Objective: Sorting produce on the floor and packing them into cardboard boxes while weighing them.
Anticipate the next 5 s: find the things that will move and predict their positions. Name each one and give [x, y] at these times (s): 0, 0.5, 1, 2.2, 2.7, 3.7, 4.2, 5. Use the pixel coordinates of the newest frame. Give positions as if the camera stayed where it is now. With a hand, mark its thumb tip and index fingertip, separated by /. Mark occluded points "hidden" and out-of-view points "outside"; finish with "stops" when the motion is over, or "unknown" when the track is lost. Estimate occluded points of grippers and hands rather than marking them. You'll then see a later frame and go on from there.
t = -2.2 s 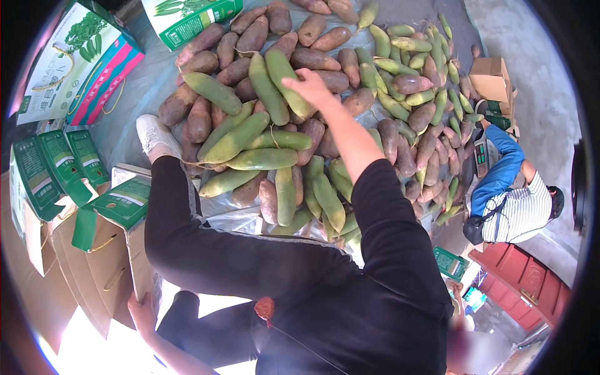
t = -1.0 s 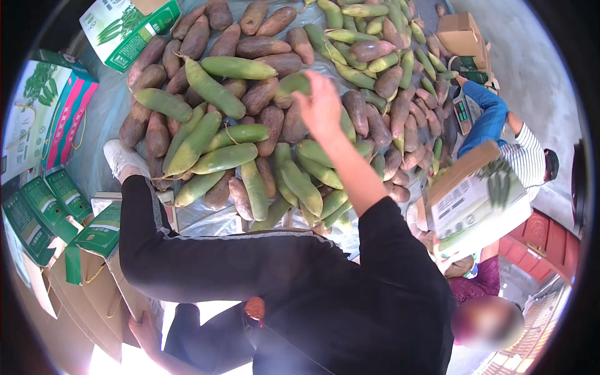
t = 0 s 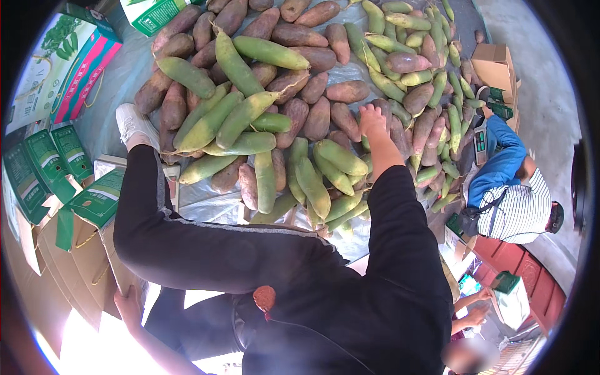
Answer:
open cardboard box with green flap and yellow handles: [98, 239] [95, 247] [93, 242] [99, 250] [93, 250] [98, 257] stops
pale green radish: [367, 139] [357, 139] [266, 163] [241, 187] stops
plump green radish: [242, 143] [242, 143] [242, 143] [178, 111] [91, 299] [115, 248] stops
thick green radish: [341, 157] [341, 157] [341, 157] [341, 157] [341, 157] [341, 157] [341, 157] [314, 141]
left hand: [131, 289]/[129, 283] [130, 285]/[128, 278] [131, 282]/[128, 274] [138, 280]/[135, 270] [140, 278]/[134, 271] [133, 284]/[129, 277] stops
right hand: [366, 123]/[362, 109] [357, 146]/[361, 126] [288, 146]/[296, 122] [187, 164]/[160, 104] [107, 297]/[84, 286] [226, 151]/[223, 130] [337, 171]/[346, 165] [301, 153]/[316, 131]

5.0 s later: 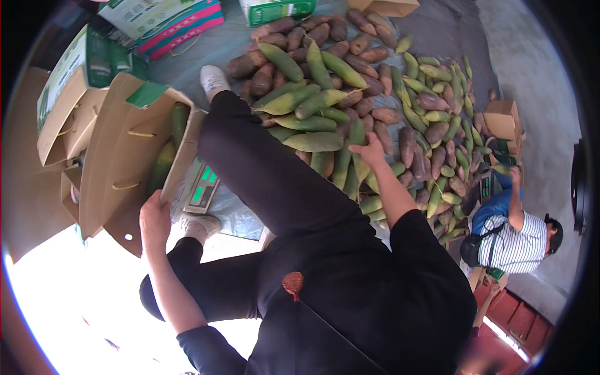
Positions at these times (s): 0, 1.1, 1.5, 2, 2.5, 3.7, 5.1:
open cardboard box with green flap and yellow handles: [139, 159] [135, 166] [139, 160] [143, 167] [139, 164] [138, 169] [135, 176]
green radish with yellowish tip: [320, 103] [320, 103] [320, 103] [320, 103] [320, 103] [113, 154] [152, 189]
thick green radish: [358, 145] [118, 165] [135, 172] [153, 179] stops
left hand: [167, 204]/[165, 194] [164, 214]/[166, 207] [163, 211]/[164, 209] [169, 209]/[158, 190] [170, 211]/[157, 193] [172, 211]/[163, 198] [169, 223]/[155, 208]
right hand: [350, 147]/[362, 136] [125, 191]/[118, 148] [135, 205]/[118, 187] [299, 67]/[301, 59] [350, 86]/[348, 93] [111, 78]/[110, 99] [270, 118]/[259, 104]

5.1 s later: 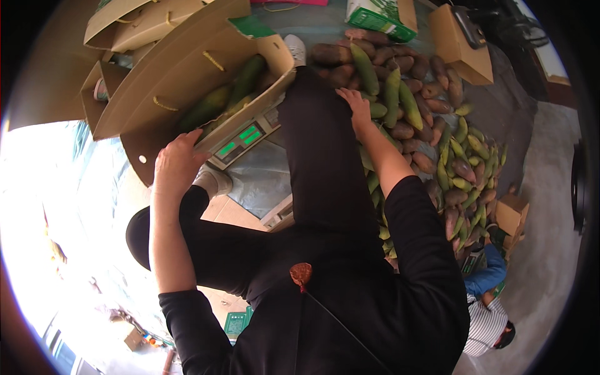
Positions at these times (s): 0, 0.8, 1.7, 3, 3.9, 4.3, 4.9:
open cardboard box with green flap and yellow handles: [197, 89] [205, 82] [198, 81] [211, 87] [212, 82] [206, 84] [216, 89]
green radish with long root: [375, 111] [392, 110] [206, 81] [214, 104] stops
left hand: [206, 155]/[198, 132] [216, 147]/[210, 126] [207, 148]/[199, 145] [207, 148]/[200, 131] [208, 148]/[201, 129] [214, 148]/[206, 129] [213, 152]/[206, 132]
right hand: [341, 111]/[338, 94] [407, 105]/[403, 102] [231, 34]/[218, 38] [393, 124]/[393, 121] [422, 100]/[424, 98] [448, 86]/[454, 84] [446, 70]/[452, 59]

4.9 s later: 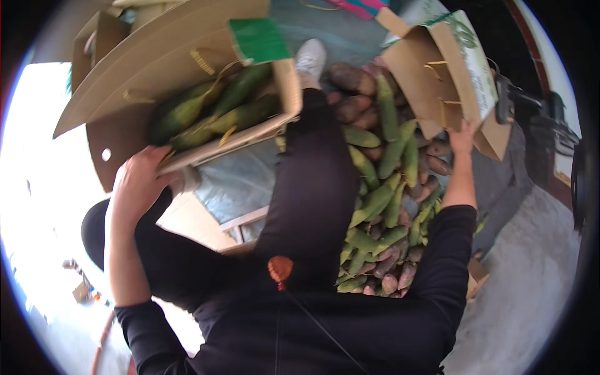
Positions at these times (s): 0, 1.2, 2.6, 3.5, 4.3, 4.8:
open cardboard box with green flap and yellow handles: [187, 98] [187, 101] [206, 120] [200, 129] [172, 116] [170, 111]
empty green and white cardboard box: [441, 75] [446, 68] [455, 48] [424, 20] [451, 64] [451, 64]
left hand: [170, 176]/[167, 149] [168, 182]/[167, 152] [160, 195]/[165, 159] [155, 202]/[159, 167] [161, 174]/[160, 150] [166, 155]/[162, 132]
right hand: [452, 129]/[464, 119] [477, 119]/[484, 119] [473, 99]/[474, 103] [427, 31]/[445, 29] [332, 169]/[331, 160] [333, 202]/[326, 198]

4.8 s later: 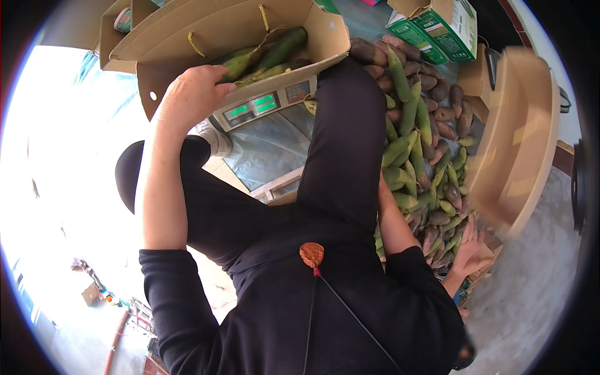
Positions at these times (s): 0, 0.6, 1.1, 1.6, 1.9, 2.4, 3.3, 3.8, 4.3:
open cardboard box with green flap and yellow handles: [234, 52] [237, 49] [245, 47] [237, 44] [238, 39] [228, 43] [236, 47] stops
long dark green radish: hidden [394, 150] [387, 177] [382, 176] [401, 155] [283, 14] [259, 62] stops
large tapered green radish: [396, 150] [396, 150] [396, 150] [396, 150] [396, 150] [396, 150] [396, 150] [396, 150] [381, 156]
left hand: [227, 88]/[221, 72] [226, 88]/[217, 73] [220, 93]/[216, 75] [221, 103]/[219, 80] [212, 105]/[216, 89] [212, 102]/[218, 90] [227, 103]/[229, 87] [223, 104]/[224, 90] [219, 104]/[223, 90]
right hand: [359, 160]/[352, 158] [380, 167]/[383, 159] [382, 184]/[391, 180] [388, 169]/[388, 174] [400, 158]/[405, 150] [320, 44]/outside [385, 158]/[386, 152] [378, 153]/[379, 148] [374, 161]/[384, 164]

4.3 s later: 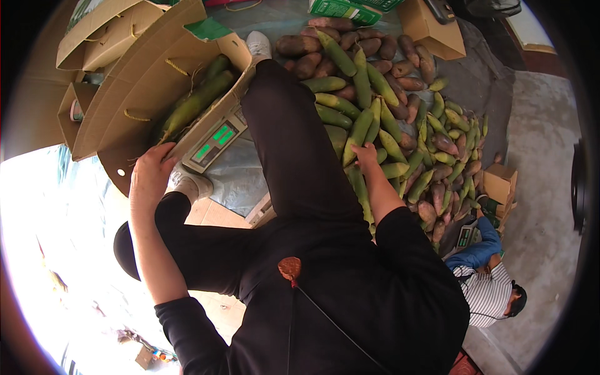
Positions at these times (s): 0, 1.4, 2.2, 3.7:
open cardboard box with green flap and yellow handles: [169, 98] [153, 100] [167, 97] [121, 115]
large tapered green radish: [358, 136] [137, 93] [205, 100] [205, 100]
left hand: [173, 157]/[173, 143] [174, 163]/[172, 145] [95, 153]/[83, 163] [75, 167]/[85, 168]
right hand: [352, 145]/[365, 143] [181, 82]/[165, 48] [225, 18]/[235, 27] [174, 5]/[172, 27]

